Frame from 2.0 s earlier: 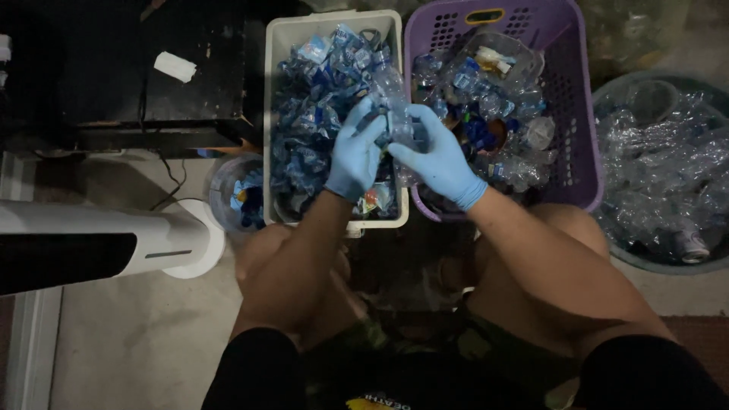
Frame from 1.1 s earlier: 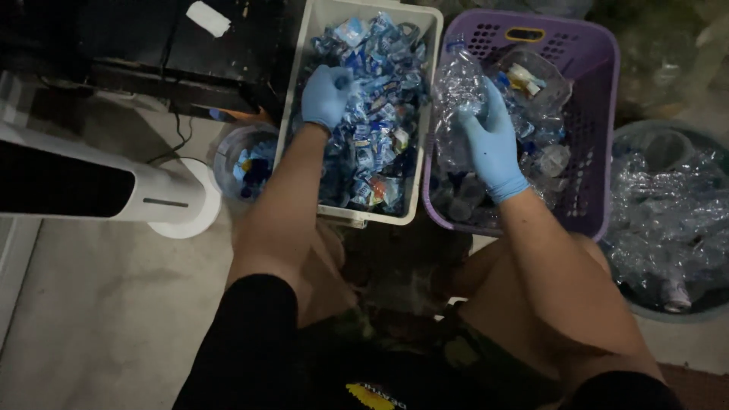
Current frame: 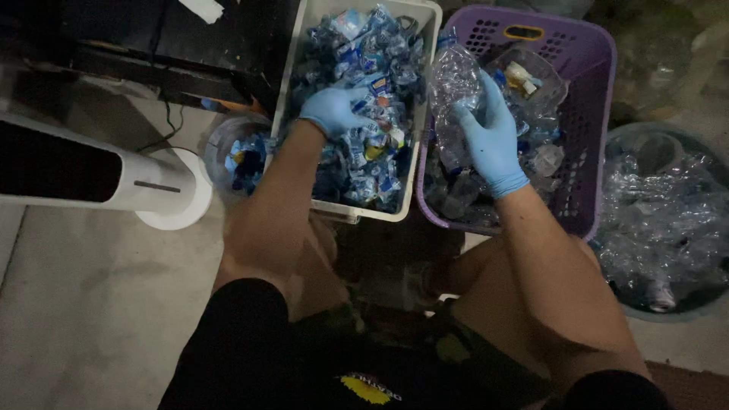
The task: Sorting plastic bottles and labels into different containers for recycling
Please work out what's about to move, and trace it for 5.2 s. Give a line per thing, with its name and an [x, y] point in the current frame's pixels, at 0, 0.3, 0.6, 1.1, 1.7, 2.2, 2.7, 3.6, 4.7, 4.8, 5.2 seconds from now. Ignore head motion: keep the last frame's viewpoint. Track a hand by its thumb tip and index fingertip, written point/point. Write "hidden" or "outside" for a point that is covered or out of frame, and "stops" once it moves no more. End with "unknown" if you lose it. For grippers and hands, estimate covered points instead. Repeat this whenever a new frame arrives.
clear plastic bottle: [456, 100] [447, 99] [413, 145] [400, 145] [390, 131] [392, 134] [391, 139] [566, 83] [716, 203] [711, 198] [695, 206]
left hand: [371, 122]/[369, 92] [362, 78]/[364, 65] [403, 92]/[431, 69] [385, 111]/[452, 73] [417, 95]/[412, 107] [403, 117]/[400, 116] [398, 119]/[395, 121] [456, 178]/[450, 149] [445, 182]/[441, 171] stops
right hand: [459, 105]/[479, 71] [454, 108]/[465, 75] [421, 140]/[405, 125] [414, 171]/[373, 164] [377, 156]/[379, 153] [397, 167]/[404, 167] [401, 169]/[404, 171] [568, 132]/[583, 126] outside outside [654, 191]/[678, 193]

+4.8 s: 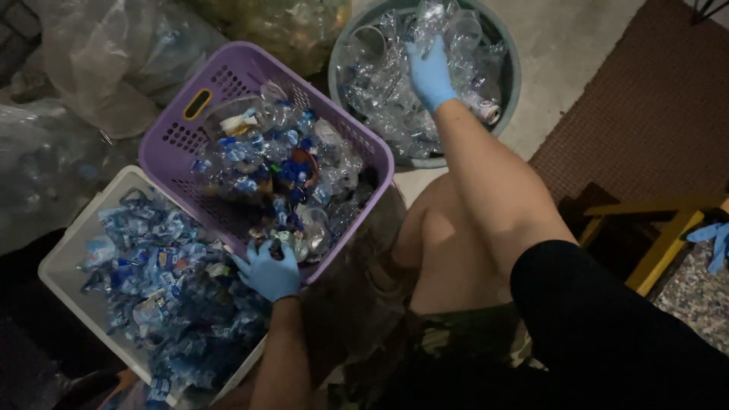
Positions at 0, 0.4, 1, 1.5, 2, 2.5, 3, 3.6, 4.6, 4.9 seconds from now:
clear plastic bottle: [428, 25] [432, 38] [423, 44] [423, 44] [423, 44] [423, 44] hidden hidden hidden hidden
clear plastic bottle: [237, 178] [237, 178] [237, 178] [237, 178] [237, 178] [209, 150] [145, 213] outside outside [78, 379]
blue and yellow bottle label: hidden hidden hidden hidden hidden hidden [187, 180] [149, 286] [96, 310] [117, 295]
left hand: [286, 248]/[275, 244] [283, 245]/[273, 241] [278, 245]/[274, 243] [277, 243]/[276, 243] [277, 240]/[276, 237] [276, 242]/[275, 238] [279, 240]/[275, 239] [123, 303]/[130, 264] [84, 302]/[88, 286] [93, 282]/[114, 269]
right hand: [408, 43]/[441, 33] [380, 88]/[396, 66] [369, 85]/[387, 55] [297, 147]/[293, 131] [286, 159]/[281, 130] [275, 159]/[264, 129] [251, 164]/[229, 145] [199, 279]/[172, 268] [179, 314]/[185, 312] [190, 310]/[193, 307]

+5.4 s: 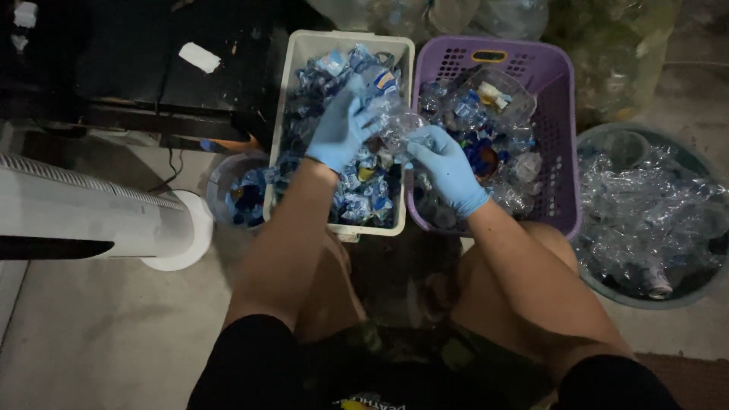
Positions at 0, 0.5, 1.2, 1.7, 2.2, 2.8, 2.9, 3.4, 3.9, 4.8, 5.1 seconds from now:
clear plastic bottle: [390, 105] [361, 121] [363, 119] [362, 120] [369, 113] [362, 113] [361, 113] [360, 114] [359, 113] [358, 112] [365, 118]
blue and yellow bottle label: [383, 83] [348, 104] [353, 105] [351, 104] [356, 93] [347, 93] [346, 92] [343, 92] [341, 92] [345, 94] [355, 101]
dark-handled scissors: hidden hidden [403, 158] [420, 159] [427, 109] [405, 143] [404, 146] [399, 148] [397, 150] [397, 170] hidden
left hand: [353, 83]/[363, 71] [367, 104]/[345, 89] [369, 103]/[345, 86] [366, 100]/[329, 95] [360, 92]/[347, 78] [362, 88]/[345, 77] [364, 87]/[347, 75] [365, 83]/[350, 69] [360, 86]/[347, 75] [335, 86]/[334, 78] [351, 91]/[346, 85]
right hand: [408, 147]/[407, 142] [403, 177]/[402, 161] [400, 185]/[398, 185] [435, 172]/[433, 160] [423, 136]/[425, 104] [408, 153]/[396, 150] [407, 156]/[396, 153] [401, 162]/[394, 155] [395, 164]/[392, 160] [399, 179]/[407, 173] [395, 184]/[396, 186]

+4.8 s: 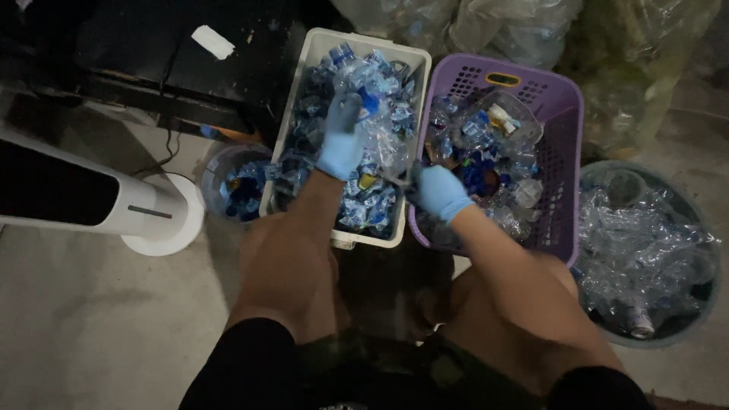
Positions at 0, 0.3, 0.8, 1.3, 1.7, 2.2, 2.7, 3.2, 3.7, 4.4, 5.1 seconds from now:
clear plastic bottle: [375, 120] [382, 127] [393, 128] [432, 138] [440, 147] [435, 150] [439, 151] [439, 155] [444, 153] [442, 155] [438, 144]
blue and yellow bottle label: [367, 101] [378, 109] [393, 116] [438, 126] [443, 131] [439, 132] [443, 132] [440, 134] [446, 131] [444, 133] [433, 130]
left hand: [359, 92]/[357, 84] [374, 100]/[369, 92] [396, 99]/[389, 81] [435, 141]/[419, 99] [429, 148]/[433, 139] [427, 152]/[434, 137] [429, 153]/[436, 140] [431, 155]/[429, 148] [427, 152]/[433, 141] [426, 149]/[429, 144] [412, 126]/[414, 124]
right hand: [406, 192]/[415, 186] [401, 196]/[401, 198] [413, 179]/[411, 180] [438, 125]/[439, 124] [445, 129]/[452, 140] [445, 131]/[449, 141] [450, 131]/[452, 141] [445, 132]/[450, 142] [448, 133]/[455, 145] [446, 137]/[450, 144] [431, 149]/[462, 110]

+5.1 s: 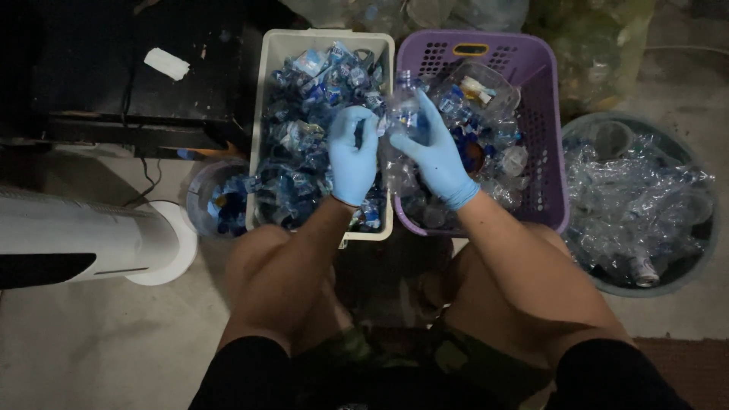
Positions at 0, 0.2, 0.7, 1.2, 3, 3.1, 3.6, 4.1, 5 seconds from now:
clear plastic bottle: [403, 131] [404, 128] [403, 131] [400, 124] [378, 142] [376, 153] [375, 154] [377, 145] [367, 153]
blue and yellow bottle label: [385, 121] [384, 120] [389, 114] [387, 110] [278, 115] stops
left hand: [370, 118]/[371, 116] [372, 119]/[379, 116] [386, 121]/[381, 116] [379, 119]/[377, 109] [352, 89]/[377, 80] [361, 120]/[393, 90] [384, 119]/[387, 110] [387, 127]/[379, 121] [376, 136]/[374, 137]
right hand: [396, 137]/[421, 91] [405, 132]/[427, 87] [416, 123]/[410, 97] [420, 111]/[420, 101] [383, 162]/[363, 149] [380, 166]/[370, 166] [363, 179]/[366, 174] [364, 176]/[365, 166] [363, 181]/[370, 171]

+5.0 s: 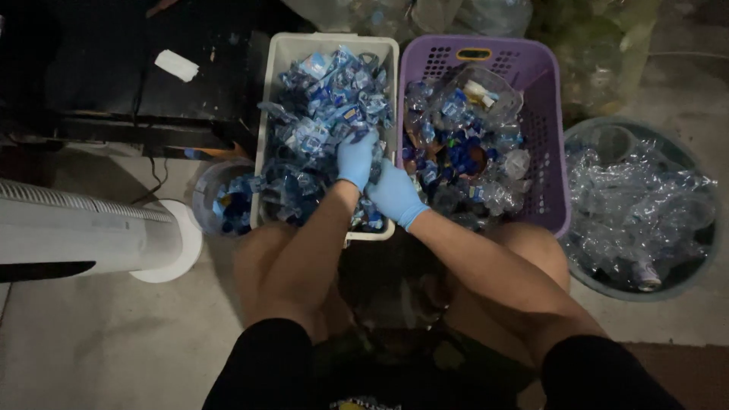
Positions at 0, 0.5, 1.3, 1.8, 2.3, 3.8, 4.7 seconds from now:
clear plastic bottle: [369, 154] [369, 159] [376, 150] [361, 150] [406, 118] [676, 241] hidden
left hand: [378, 137]/[376, 139] [376, 146]/[371, 150] [372, 117]/[345, 118] [356, 125]/[350, 128] [378, 113]/[377, 105] [422, 192]/[432, 188] [431, 186]/[433, 181]
right hand: [365, 181]/[372, 172] [380, 186]/[384, 167] [368, 185]/[369, 170] [371, 184]/[375, 168] [413, 146]/[416, 143] [686, 237]/[688, 246] [691, 177]/[715, 170]

